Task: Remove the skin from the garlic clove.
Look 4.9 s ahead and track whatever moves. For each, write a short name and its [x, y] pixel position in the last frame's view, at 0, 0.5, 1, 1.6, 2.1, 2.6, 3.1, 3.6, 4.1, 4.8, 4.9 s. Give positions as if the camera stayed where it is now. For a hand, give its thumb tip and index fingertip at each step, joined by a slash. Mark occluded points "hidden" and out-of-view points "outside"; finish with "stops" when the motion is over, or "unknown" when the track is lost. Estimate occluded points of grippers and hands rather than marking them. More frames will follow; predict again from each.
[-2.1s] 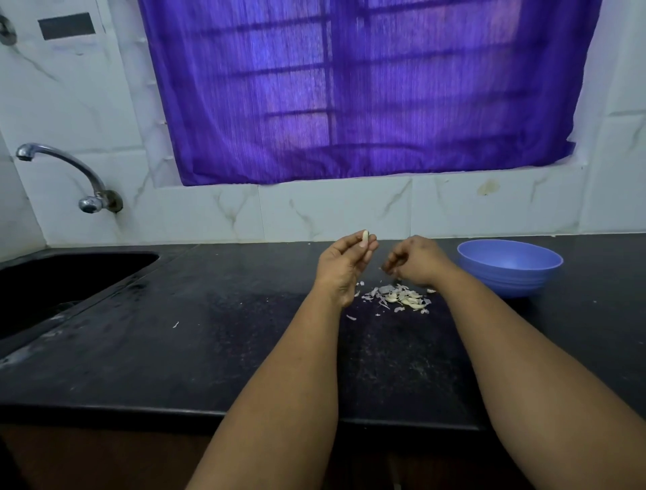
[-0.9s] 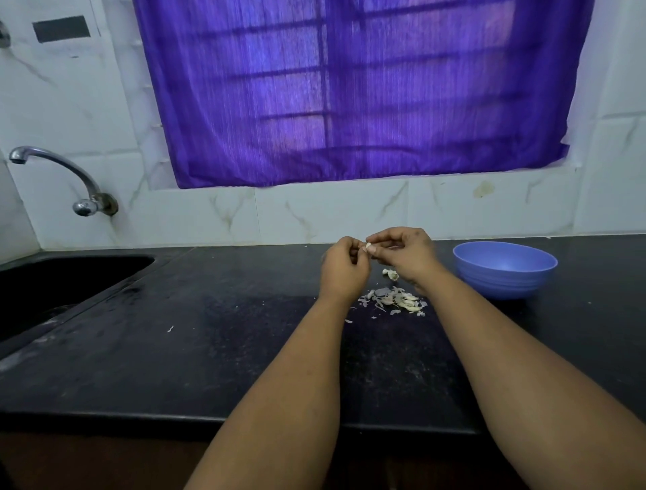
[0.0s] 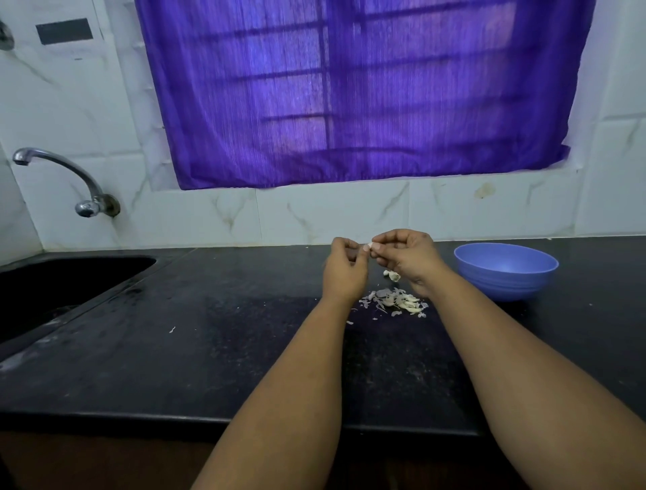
left hand: [365, 243]/[361, 250] [365, 253]/[363, 245] [372, 254]/[369, 246] [372, 255]/[369, 249] [371, 257]/[371, 250] [363, 251]/[366, 248] [369, 256]/[372, 255] stops
right hand: [372, 248]/[373, 243] [373, 251]/[374, 256] [374, 253]/[378, 258] [369, 249]/[374, 253] [373, 250]/[370, 260] [389, 245]/[387, 267] [369, 259]/[374, 252] [372, 253]/[384, 249] [383, 241]/[390, 241] [382, 246]/[382, 244] [370, 251]/[373, 246]

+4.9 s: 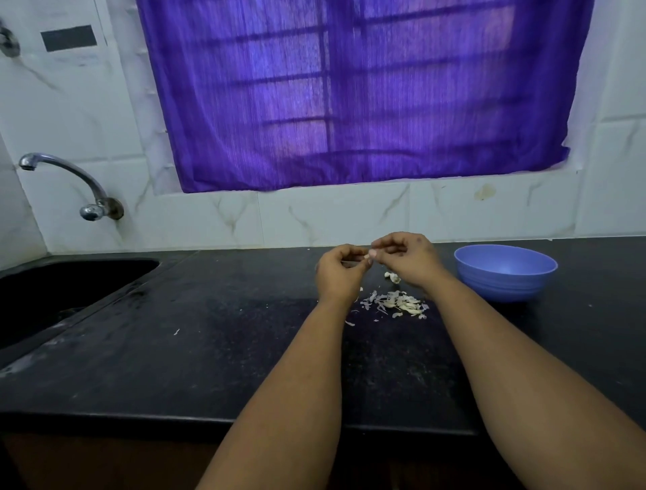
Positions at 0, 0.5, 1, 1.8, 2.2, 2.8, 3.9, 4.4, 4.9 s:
right hand: [371, 254]/[373, 249] [373, 255]/[368, 255] [366, 261]/[371, 258] [370, 258]/[375, 265] [375, 254]/[372, 260] [370, 255]/[372, 256] [396, 276]/[386, 271] [378, 242]/[378, 243] [382, 244]/[377, 249]

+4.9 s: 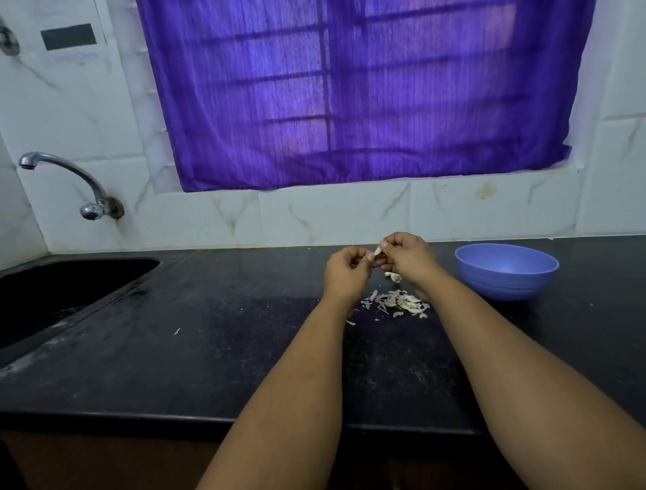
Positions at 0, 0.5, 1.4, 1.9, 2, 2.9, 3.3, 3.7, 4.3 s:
small white garlic clove: [378, 251] [377, 247] [366, 250] [366, 246] [367, 245] [373, 252] [368, 250] [364, 252] [365, 254]
left hand: [370, 255]/[375, 260] [369, 253]/[375, 258] [366, 259]/[372, 253] [365, 249]/[367, 246] [365, 248]/[367, 244] [370, 255]/[374, 252] [367, 256]/[367, 245] [364, 253]/[366, 250] [361, 251]/[364, 253]
right hand: [382, 243]/[378, 248] [378, 243]/[373, 247] [372, 254]/[369, 250] [370, 252]/[370, 249] [370, 254]/[370, 252] [373, 252]/[375, 251] [374, 249]/[373, 253] [380, 258]/[379, 249] [368, 258]/[372, 255]

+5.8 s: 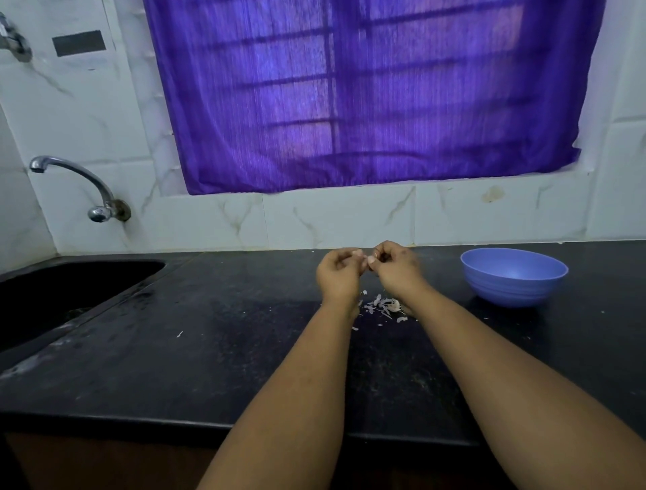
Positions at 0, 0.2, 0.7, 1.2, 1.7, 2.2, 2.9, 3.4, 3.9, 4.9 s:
small white garlic clove: [358, 254] [341, 251] [355, 253] [364, 252] [372, 260] stops
left hand: [360, 257]/[358, 255] [341, 252]/[339, 249] [359, 260]/[357, 250] [367, 255]/[367, 254] [372, 259]/[372, 264] [365, 260]/[369, 260] [370, 254]/[371, 254] [363, 257]/[368, 256] [367, 254]/[370, 258] [361, 255]/[362, 262]
right hand: [369, 258]/[372, 261] [375, 253]/[378, 255] [386, 266]/[388, 271] [382, 246]/[376, 247] [375, 260]/[376, 259] [372, 252]/[375, 257] [375, 249]/[378, 255] [371, 252]/[371, 256] stops

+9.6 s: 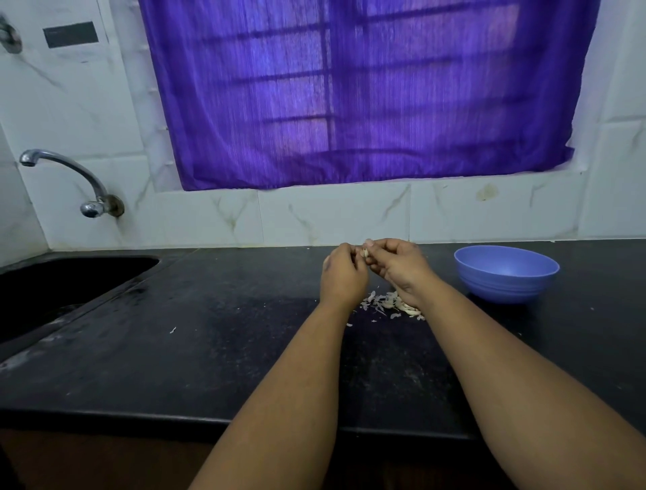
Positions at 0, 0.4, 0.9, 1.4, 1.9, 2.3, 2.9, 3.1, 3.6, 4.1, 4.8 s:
small white garlic clove: [365, 253] [366, 253] [379, 249] hidden hidden hidden hidden hidden hidden hidden hidden
unpeeled garlic piece: hidden hidden [393, 278] [393, 278] [393, 278] [393, 278] [393, 278] [393, 278] [393, 279] [374, 272] [383, 263]
pile of garlic skins: [395, 305] [395, 305] [395, 305] [395, 305] [395, 305] [395, 305] [395, 305] [407, 304] [376, 298] stops
left hand: [357, 252]/[359, 261] [356, 254]/[360, 259] [348, 258]/[354, 270] [368, 275]/[360, 283] [392, 284]/[386, 269] [381, 284]/[383, 264] [389, 293]/[385, 282] [415, 311]/[412, 295] [374, 301]/[370, 299] [369, 274]/[363, 277] [372, 271]/[368, 279]
right hand: [365, 245]/[362, 249] [367, 250]/[363, 246] [379, 247]/[376, 245] [387, 264]/[384, 265] [425, 255]/[414, 253] [484, 244]/[472, 236] [423, 286]/[421, 282] [418, 284]/[418, 281] [411, 283]/[397, 279] [382, 273]/[373, 269] [385, 258]/[379, 258]

